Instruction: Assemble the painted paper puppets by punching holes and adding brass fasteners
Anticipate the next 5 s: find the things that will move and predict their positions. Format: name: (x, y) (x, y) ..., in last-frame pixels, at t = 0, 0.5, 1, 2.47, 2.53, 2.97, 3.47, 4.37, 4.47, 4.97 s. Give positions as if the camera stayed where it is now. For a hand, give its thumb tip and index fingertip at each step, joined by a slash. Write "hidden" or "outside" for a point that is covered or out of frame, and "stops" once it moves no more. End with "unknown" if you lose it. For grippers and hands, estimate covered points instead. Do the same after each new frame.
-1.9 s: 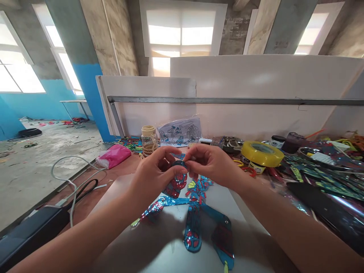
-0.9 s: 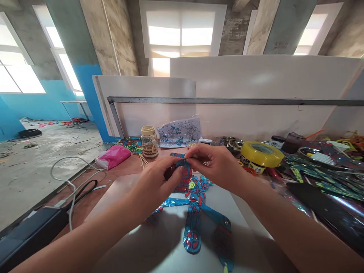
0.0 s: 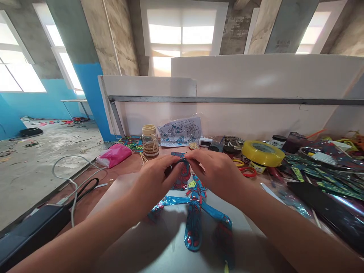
blue and red jointed paper puppet: (196, 199) (196, 199) (196, 199) (196, 199) (196, 199) (196, 199) (201, 211) (160, 206) (160, 207) (162, 211)
blue and red puppet skirt piece: (182, 176) (182, 176) (182, 176) (182, 174) (182, 174) (217, 156) (227, 235) (234, 260) (234, 256) (228, 247)
small brass fastener: hidden hidden hidden (185, 159) (185, 159) hidden hidden (220, 225) (221, 222) (216, 219)
left hand: (180, 165)/(183, 167) (182, 165)/(185, 168) (181, 167)/(184, 165) (181, 164)/(186, 162) (181, 163)/(187, 161) (188, 198)/(206, 202) (199, 247)/(204, 228) (203, 204)/(204, 208) (205, 207)/(208, 208) (208, 216)/(214, 219)
right hand: (191, 161)/(188, 166) (192, 163)/(187, 166) (189, 161)/(185, 165) (186, 161)/(185, 159) (187, 160)/(186, 159) (220, 133)/(222, 128) (217, 207)/(215, 206) (219, 226)/(219, 223) (219, 223)/(219, 220) (218, 218)/(217, 220)

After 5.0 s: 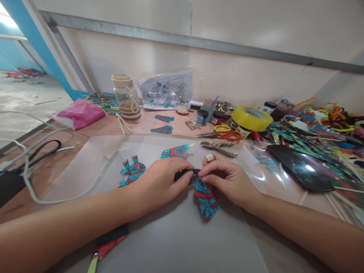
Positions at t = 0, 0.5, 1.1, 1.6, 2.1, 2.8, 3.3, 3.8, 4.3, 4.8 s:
blue and red jointed paper puppet: (135, 171) (135, 172) (130, 168) (128, 175) (132, 174) (136, 173) (134, 174) (136, 173) (138, 172) (139, 173)
blue and red puppet skirt piece: (208, 199) (206, 197) (203, 184) (214, 180) (220, 180) (216, 183) (216, 180) (217, 180) (217, 180) (220, 179)
right hand: (201, 176)/(200, 177) (200, 175)/(198, 174) (203, 173)/(207, 174) (206, 180)/(208, 180) (206, 177)/(206, 178) (206, 181)/(205, 181) (206, 178)/(205, 181) stops

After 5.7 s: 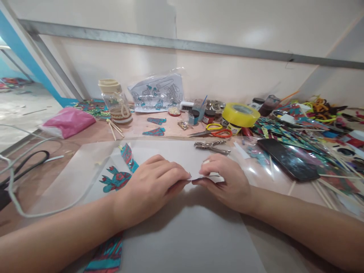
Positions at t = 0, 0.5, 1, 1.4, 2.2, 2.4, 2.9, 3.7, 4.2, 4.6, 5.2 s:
blue and red jointed paper puppet: (119, 180) (114, 180) (117, 181) (118, 178) (116, 181) (117, 179) (117, 170) (169, 158) (169, 149) (143, 148) (155, 154)
blue and red puppet skirt piece: (206, 180) (197, 194) (197, 192) (196, 190) (195, 189) (196, 190) (205, 175) (211, 166) (207, 172) (160, 242) (124, 246)
small brass fastener: (192, 178) (193, 183) (196, 188) (196, 186) (193, 186) (195, 187) (198, 164) (210, 149) (204, 154) (162, 199) (139, 203)
left hand: (184, 182)/(186, 181) (183, 197)/(189, 192) (185, 191)/(190, 189) (185, 184)/(190, 184) (184, 187)/(187, 191) (184, 186)/(188, 189) (183, 168)/(187, 155) (158, 167)/(144, 168) (153, 123)/(148, 128) (123, 96)/(114, 99) (138, 107)/(130, 111)
right hand: (196, 180)/(199, 175) (203, 187)/(193, 186) (205, 186)/(201, 195) (205, 185)/(200, 192) (206, 184)/(202, 193) (206, 185)/(202, 194) (197, 168)/(201, 170) (209, 152)/(209, 152) (200, 158)/(202, 159) (199, 173)/(187, 166) (206, 151)/(199, 148)

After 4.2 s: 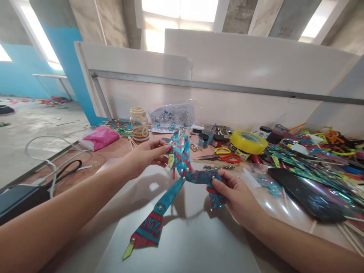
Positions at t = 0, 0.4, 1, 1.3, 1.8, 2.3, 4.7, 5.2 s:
blue and red jointed paper puppet: (183, 170) (170, 170) (172, 174) (177, 173) (178, 170) (182, 174) (188, 196) (188, 196)
blue and red puppet skirt piece: (216, 196) (186, 239) (155, 244) (158, 237) (174, 228) (175, 240) (189, 225) (189, 225)
blue and red puppet sleeve piece: (168, 152) (168, 152) (168, 152) (168, 152) (168, 152) (168, 152) (185, 164) (190, 175)
small brass fastener: (213, 177) (183, 210) (162, 214) (165, 209) (177, 203) (179, 214) hidden hidden
left hand: (173, 147)/(167, 150) (162, 133)/(156, 133) (168, 138)/(160, 139) (169, 137)/(162, 140) (172, 143)/(168, 154) (177, 182)/(176, 159) (192, 153)/(183, 160) (193, 170)/(190, 175)
right hand: (210, 181)/(211, 182) (210, 194)/(198, 188) (215, 175)/(209, 171) (205, 192)/(200, 173) (210, 175)/(206, 177) (210, 170)/(209, 169) (210, 186)/(207, 190) unknown

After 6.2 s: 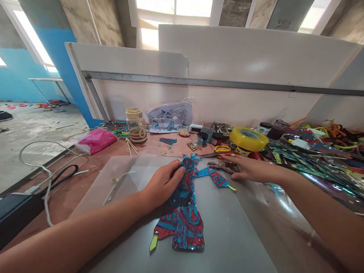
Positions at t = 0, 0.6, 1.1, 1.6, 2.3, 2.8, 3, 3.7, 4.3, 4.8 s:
metal hole punch pliers: (222, 167) (224, 168) (228, 167) (224, 162) (213, 169) (207, 174) (207, 173) (207, 178) stops
left hand: (184, 169)/(177, 178) (186, 168)/(178, 178) (186, 169)/(178, 179) (186, 169)/(177, 179) (185, 169)/(181, 179) (187, 173)/(189, 173) (186, 173)/(189, 168) (190, 177)/(191, 178) (191, 180)/(193, 182) (191, 181)/(194, 183)
right hand: (231, 176)/(222, 156) (230, 171)/(223, 161) (233, 176)/(228, 163) (234, 166)/(227, 161) (209, 177)/(206, 167) (207, 180)/(206, 168) (207, 180)/(206, 169) (206, 183)/(207, 175) (205, 185)/(208, 181) (204, 186)/(210, 184)

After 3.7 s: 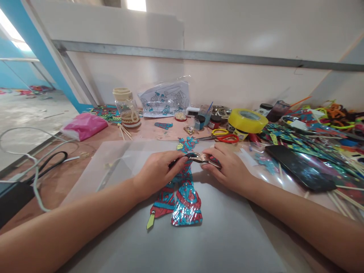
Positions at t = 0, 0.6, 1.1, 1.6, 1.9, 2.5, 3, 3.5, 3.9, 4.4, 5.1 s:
metal hole punch pliers: (204, 159) (204, 161) (204, 162) (205, 164) (202, 162) (202, 164) (219, 143) (218, 146) (217, 145) (214, 145) (224, 143)
blue and red puppet sleeve piece: (180, 165) (182, 169) (182, 169) (183, 169) (181, 167) (180, 169) (169, 178) (162, 179) stops
blue and red puppet sleeve piece: (164, 125) (164, 125) (164, 125) (164, 125) (164, 125) (164, 125) (164, 125) (164, 125) (167, 126) (165, 120) (191, 156)
left hand: (185, 159)/(187, 161) (187, 163)/(189, 165) (187, 163)/(190, 165) (188, 165)/(190, 165) (187, 165)/(188, 168) (186, 164)/(180, 174) (168, 162)/(160, 167) (148, 139)/(150, 141) (168, 125)/(159, 121) (167, 124)/(161, 123) (194, 157)/(195, 161)
right hand: (202, 165)/(204, 157) (201, 167)/(205, 163) (200, 168)/(206, 166) (206, 167)/(210, 169) (202, 167)/(209, 167) (200, 171)/(205, 165) (212, 147)/(214, 147) (210, 148)/(213, 149) (211, 148)/(212, 148) (209, 149)/(211, 149) (213, 153)/(214, 153)

